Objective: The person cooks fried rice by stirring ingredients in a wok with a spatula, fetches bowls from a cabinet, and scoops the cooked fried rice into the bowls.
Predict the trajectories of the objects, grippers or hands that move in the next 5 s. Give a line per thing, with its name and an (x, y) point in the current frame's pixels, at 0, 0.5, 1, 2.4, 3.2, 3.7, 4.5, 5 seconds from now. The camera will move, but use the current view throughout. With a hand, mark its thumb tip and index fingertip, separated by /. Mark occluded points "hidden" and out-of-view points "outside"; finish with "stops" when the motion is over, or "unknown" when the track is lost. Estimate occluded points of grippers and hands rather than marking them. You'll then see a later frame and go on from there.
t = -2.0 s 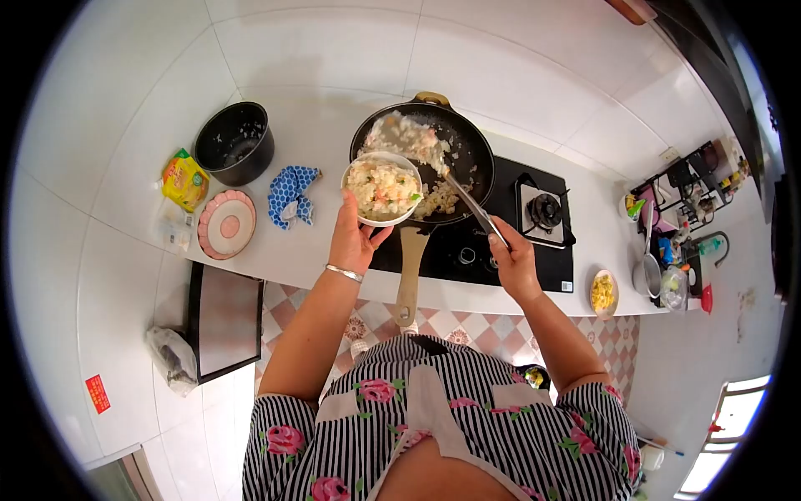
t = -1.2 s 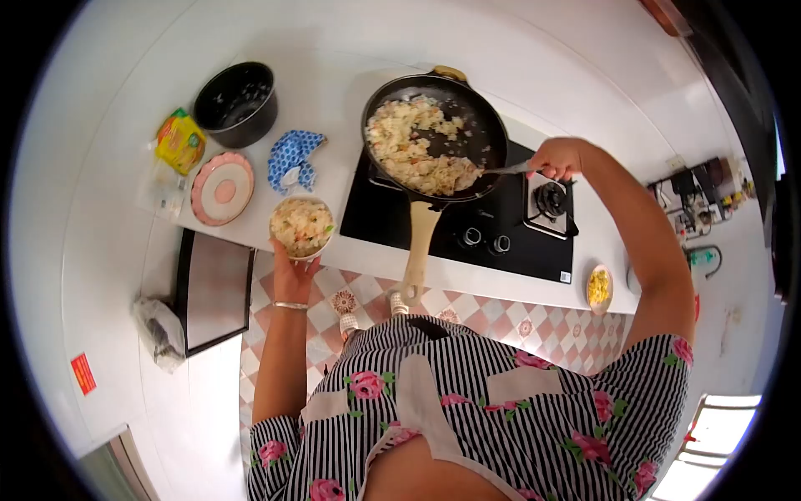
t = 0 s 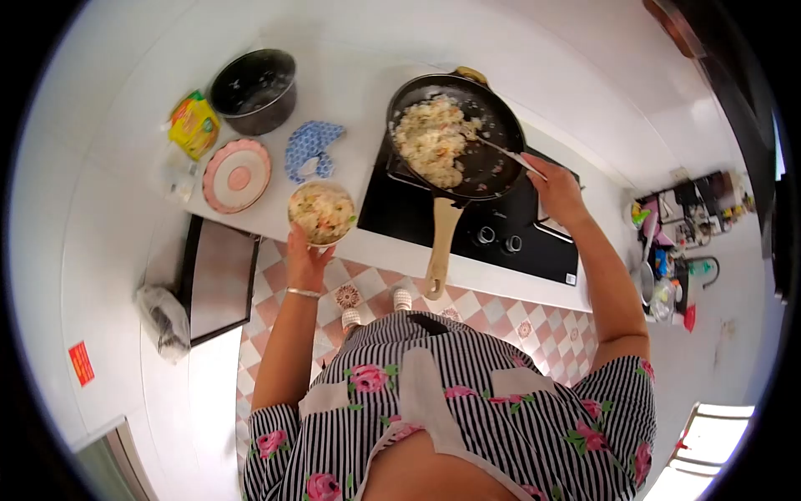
small white bowl of fried rice: (322, 213) (340, 207) (390, 181) (318, 232) (482, 245) (642, 300) (643, 262) (626, 252)
metal spatula: (494, 147) (491, 178) (497, 178) (487, 137) (485, 188) (470, 181) stops
left hand: (295, 224)/(307, 218) (302, 216)/(318, 207) (349, 185)/(359, 181) (270, 238)/(294, 216) (399, 223)/(425, 213) (616, 276)/(605, 276) (638, 246)/(627, 251) (619, 237)/(611, 244)
right hand: (532, 173)/(527, 155) (531, 196)/(522, 199) (545, 216)/(530, 213) (521, 164)/(515, 143) (519, 250)/(540, 222) (626, 315)/(614, 293) (617, 316)/(612, 316) (604, 299)/(605, 299)

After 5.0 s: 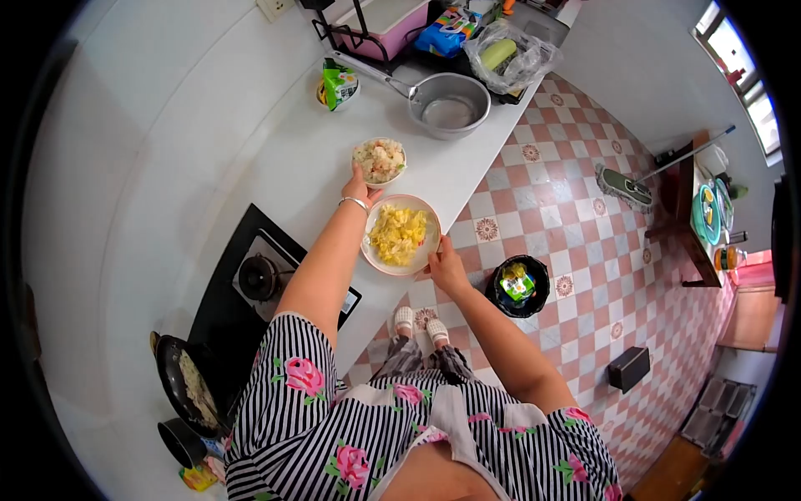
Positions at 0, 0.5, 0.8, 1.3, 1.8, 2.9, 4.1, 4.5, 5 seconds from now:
small white bowl of fried rice: (379, 163) (368, 183) stops
metal spatula: (224, 414) (224, 414) (224, 414) (209, 399) (186, 411) (189, 406) (192, 383) (208, 402) (202, 405)
pink-rimmed plate with flower print: (400, 234) (366, 271) (231, 375) (166, 423) (161, 398) (186, 445) (220, 432) (226, 429) (230, 431)
left hand: (355, 162)/(367, 170) (301, 276)/(306, 274) (234, 405)/(233, 387) (167, 440)/(160, 435) (158, 415)/(149, 406) (196, 460)/(193, 455) (227, 444)/(228, 439) (232, 440)/(232, 435) (236, 441)/(239, 436)
right hand: (430, 252)/(437, 239) (416, 280)/(410, 259) (264, 364)/(255, 348) (229, 429)/(214, 412) (199, 438)/(184, 425) (199, 425)/(189, 417) (204, 402)/(197, 394) (219, 422)/(211, 411) (210, 425)/(200, 413)

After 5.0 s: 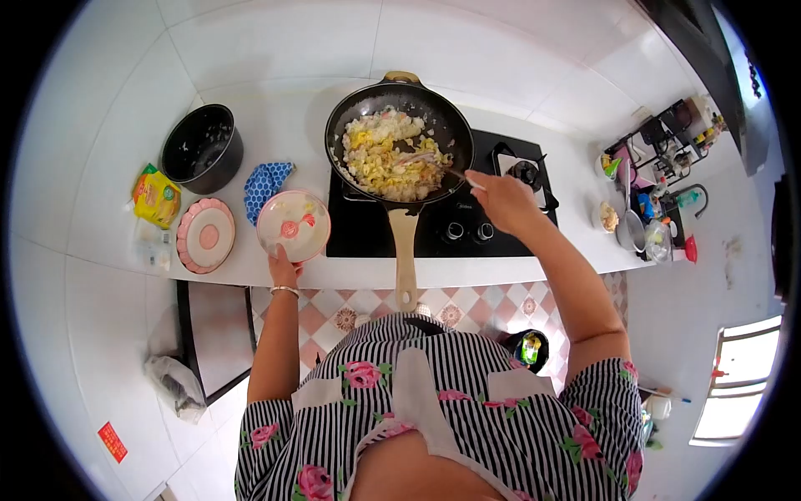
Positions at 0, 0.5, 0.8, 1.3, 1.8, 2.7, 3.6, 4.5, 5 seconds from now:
metal spatula: (449, 172) (429, 180) (453, 191) (412, 154) (419, 138) (446, 173) (467, 114) (447, 163) (466, 135)
pink-rimmed plate with flower print: (294, 225) (295, 226) (295, 229) (295, 229) (295, 229) (295, 229) (293, 230) (279, 214) (378, 131)
left hand: (280, 242)/(280, 242) (288, 251)/(287, 253) (311, 262)/(309, 257) (421, 266)/(416, 265) (423, 265)/(416, 265) (425, 266)/(415, 265) (298, 261)/(281, 264) (252, 240)/(244, 230) (361, 126)/(352, 114)
right hand: (477, 193)/(472, 174) (456, 204)/(454, 191) (483, 204)/(478, 192) (435, 182)/(432, 166) (441, 161)/(437, 148) (468, 190)/(463, 175) (486, 113)/(500, 122) (478, 182)/(471, 160) (495, 176)/(496, 150)

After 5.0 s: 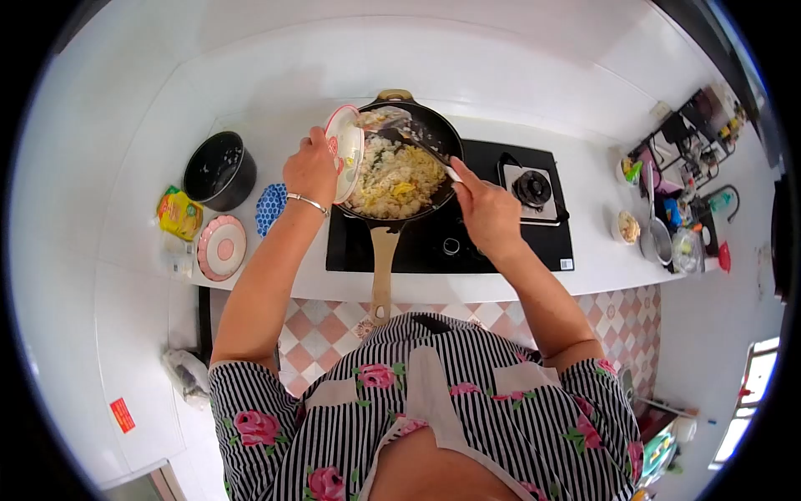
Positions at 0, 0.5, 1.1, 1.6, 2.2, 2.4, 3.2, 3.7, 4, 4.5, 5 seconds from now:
metal spatula: (424, 148) (429, 148) (403, 152) (432, 184) (427, 178) (428, 182) (417, 150) (414, 171) (448, 133) (405, 155) (411, 117)
pink-rimmed plate with flower print: (344, 153) (375, 143) (351, 146) (300, 171) (285, 267) (285, 270) (284, 274) (286, 271) (285, 268) stops
left hand: (327, 150)/(317, 140) (362, 134)/(350, 129) (333, 143)/(324, 135) (263, 181)/(256, 170) (268, 290)/(264, 283) (271, 295)/(267, 286) (273, 297)/(269, 288) (282, 292)/(277, 288) (281, 292)/(267, 289) (395, 289)/(380, 263) (391, 290)/(377, 262)
right hand: (459, 187)/(458, 160) (460, 192)/(460, 166) (444, 199)/(433, 166) (461, 200)/(456, 184) (453, 189)/(448, 179) (455, 193)/(451, 182) (437, 163)/(431, 149) (444, 186)/(443, 173) (473, 132)/(488, 131) (424, 158)/(433, 167) (427, 113)/(441, 112)

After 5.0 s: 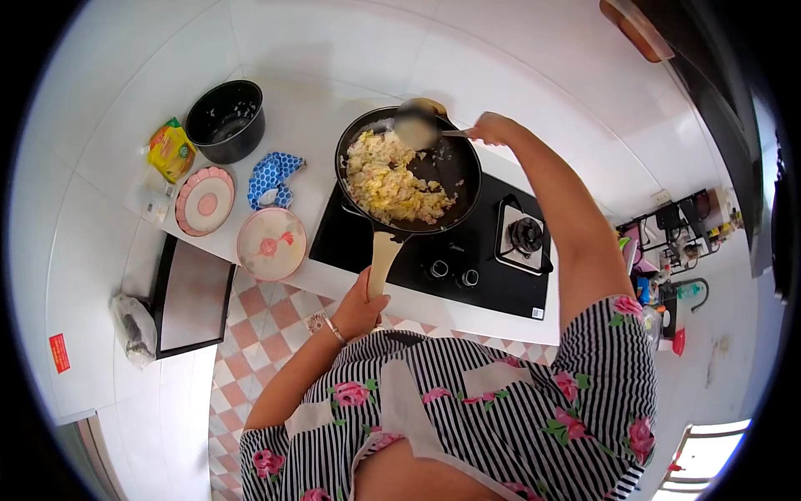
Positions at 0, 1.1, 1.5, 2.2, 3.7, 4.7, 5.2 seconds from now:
metal spatula: (448, 133) (445, 177) (463, 197) (474, 205) (469, 213) (436, 197) (457, 210)
right hand: (466, 135)/(478, 138) (484, 197)/(482, 201) (496, 200)/(500, 217) (521, 229)/(513, 210) (499, 239)/(494, 223) (456, 221)/(454, 203) (495, 233)/(489, 216)

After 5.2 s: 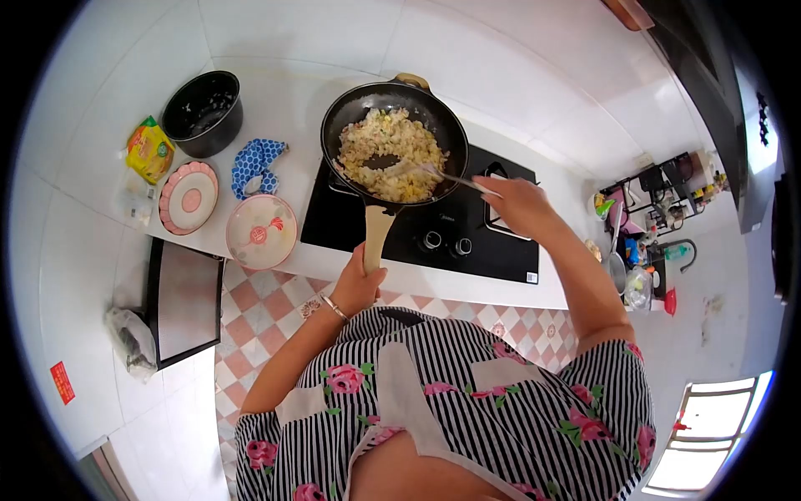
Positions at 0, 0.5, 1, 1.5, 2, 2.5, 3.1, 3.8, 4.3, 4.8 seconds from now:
metal spatula: (448, 177) (405, 166) (422, 167) (425, 165) (449, 163) (456, 160) (451, 173) (453, 155) (422, 131) (434, 184)
right hand: (488, 196)/(480, 180) (435, 185)/(430, 169) (458, 190)/(456, 173) (458, 187)/(454, 172) (473, 183)/(473, 172) (486, 172)/(479, 162) (476, 187)/(472, 176) (486, 164)/(480, 155) (444, 139)/(443, 147) (469, 210)/(461, 185)

